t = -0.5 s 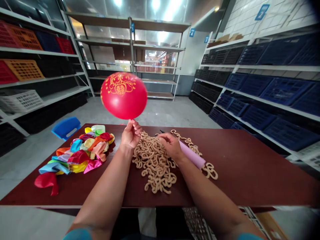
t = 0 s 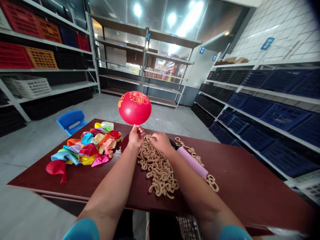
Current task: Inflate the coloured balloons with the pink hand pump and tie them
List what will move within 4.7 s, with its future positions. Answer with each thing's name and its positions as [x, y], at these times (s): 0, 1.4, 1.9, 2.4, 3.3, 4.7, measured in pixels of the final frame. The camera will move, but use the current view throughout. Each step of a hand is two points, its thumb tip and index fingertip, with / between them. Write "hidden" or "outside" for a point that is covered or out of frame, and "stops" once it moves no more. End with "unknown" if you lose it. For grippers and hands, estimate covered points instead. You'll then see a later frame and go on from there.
red balloon with gold print: [134, 108] [156, 114] [148, 110] [182, 123] [167, 118] [162, 125]
left hand: [137, 124]/[138, 127] [151, 130]/[151, 134] [151, 129]/[150, 132] [162, 139]/[158, 141] [156, 135]/[155, 139] [153, 133]/[154, 139]
right hand: [153, 139]/[152, 139] [161, 128]/[157, 128] [157, 133]/[153, 135] [163, 135]/[155, 139] [160, 137]/[160, 138] [159, 138]/[156, 138]

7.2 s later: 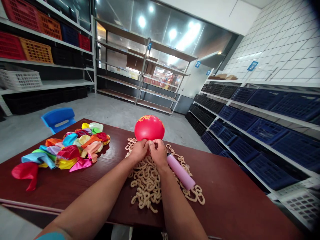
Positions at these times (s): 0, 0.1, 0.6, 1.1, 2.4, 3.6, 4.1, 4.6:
red balloon with gold print: [150, 129] [149, 129] [151, 129] [149, 129] [155, 121] hidden hidden hidden
plain red balloon: [101, 137] [101, 137] [101, 137] [101, 137] [101, 137] hidden [124, 130] [131, 138]
orange balloon: [90, 141] [90, 141] [90, 141] [90, 141] [90, 141] [96, 136] [111, 146] [111, 146]
tan S-shaped hook: [151, 143] [150, 143] [151, 144] [153, 144] [159, 139] hidden hidden hidden
left hand: [149, 142]/[148, 147] [148, 141]/[147, 147] [148, 140]/[146, 147] [150, 141]/[147, 147] [154, 147]/[155, 147] unknown
right hand: [152, 142]/[152, 143] [151, 142]/[151, 143] [150, 142]/[153, 142] [152, 142]/[155, 142] [160, 138]/[165, 137] [109, 130]/[108, 130] [134, 124]/[133, 124] [140, 145]/[138, 143]

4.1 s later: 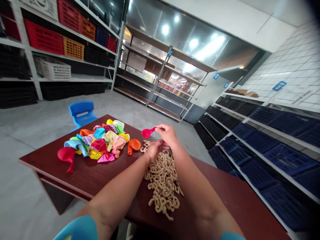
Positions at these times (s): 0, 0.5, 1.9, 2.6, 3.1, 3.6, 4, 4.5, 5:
plain red balloon: [147, 133] [152, 142] [143, 138] [139, 139] [139, 139] [139, 143] [140, 141] [129, 129] [132, 130]
pink hand pump: [194, 181] [194, 181] [172, 156] [172, 156] [172, 157] [170, 155] [172, 154] stops
left hand: [162, 141]/[167, 143] [158, 138]/[163, 139] [144, 132]/[144, 130] [148, 133]/[149, 131] [149, 134]/[150, 132] [150, 135]/[153, 135] [147, 130]/[148, 142] [142, 125]/[142, 136] [145, 128]/[146, 138]
right hand: [157, 129]/[155, 129] [161, 150]/[158, 147] [176, 162]/[176, 152] [175, 163]/[176, 152] [175, 163]/[175, 152] [172, 162]/[173, 151] [174, 159]/[177, 148] [178, 159]/[180, 154] [177, 161]/[179, 158]

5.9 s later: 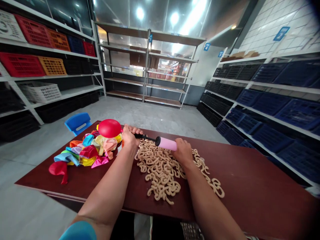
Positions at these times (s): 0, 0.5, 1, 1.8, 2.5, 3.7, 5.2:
plain red balloon: [110, 128] [105, 128] [115, 127] [110, 127] [103, 129] [112, 127] [98, 126]
left hand: [128, 123]/[130, 132] [125, 122]/[128, 131] [134, 124]/[135, 134] [132, 123]/[133, 133] [125, 122]/[128, 131] [135, 124]/[138, 134] [125, 121]/[129, 130]
right hand: [175, 147]/[176, 143] [175, 144]/[176, 141] [170, 148]/[172, 145] [176, 147]/[177, 143] [182, 146]/[182, 142] [172, 149]/[173, 143] [179, 147]/[180, 141]

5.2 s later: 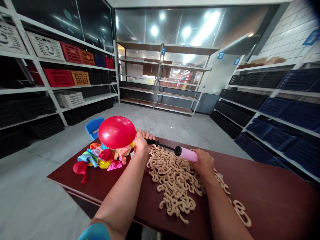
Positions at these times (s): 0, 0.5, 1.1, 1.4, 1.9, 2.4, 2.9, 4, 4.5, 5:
plain red balloon: [117, 132] [124, 126] [117, 131] [126, 129] [116, 130] [123, 127] [122, 129] hidden [176, 128] [220, 144]
pink hand pump: [185, 153] [173, 152] [180, 153] [175, 152] [183, 154] [176, 153] [180, 153] [212, 174] [224, 186] [224, 186]
left hand: [140, 128]/[143, 137] [148, 129]/[151, 139] [144, 128]/[147, 138] [149, 130]/[152, 140] [141, 128]/[144, 137] [147, 130]/[149, 139] [148, 130]/[150, 140] unknown
right hand: [193, 158]/[194, 152] [179, 159]/[181, 151] [187, 159]/[188, 153] [181, 159]/[180, 151] [191, 159]/[191, 152] [183, 160]/[184, 152] [187, 160]/[187, 152] [192, 160]/[194, 155] [177, 161]/[177, 148] [188, 156]/[182, 154]

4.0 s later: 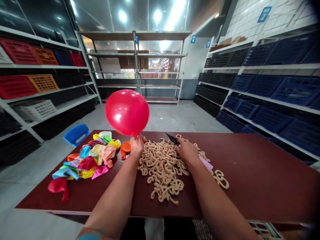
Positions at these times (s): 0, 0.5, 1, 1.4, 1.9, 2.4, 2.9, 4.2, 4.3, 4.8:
plain red balloon: hidden [155, 119] [195, 126] [203, 124] [197, 123] [175, 104] [129, 115] [153, 118] [154, 121] [162, 125]
pink hand pump: [194, 153] [200, 163] stops
tan S-shaped hook: hidden hidden hidden hidden hidden hidden hidden [159, 131] [159, 131] [166, 128]
right hand: [176, 146]/[178, 141] [160, 150]/[159, 138] [168, 144]/[164, 142] [176, 149]/[173, 148] [174, 146]/[173, 146] [155, 132]/[153, 131] [150, 146]/[149, 146] [169, 131]/[167, 131] [171, 130]/[169, 130] [181, 128]/[180, 126]

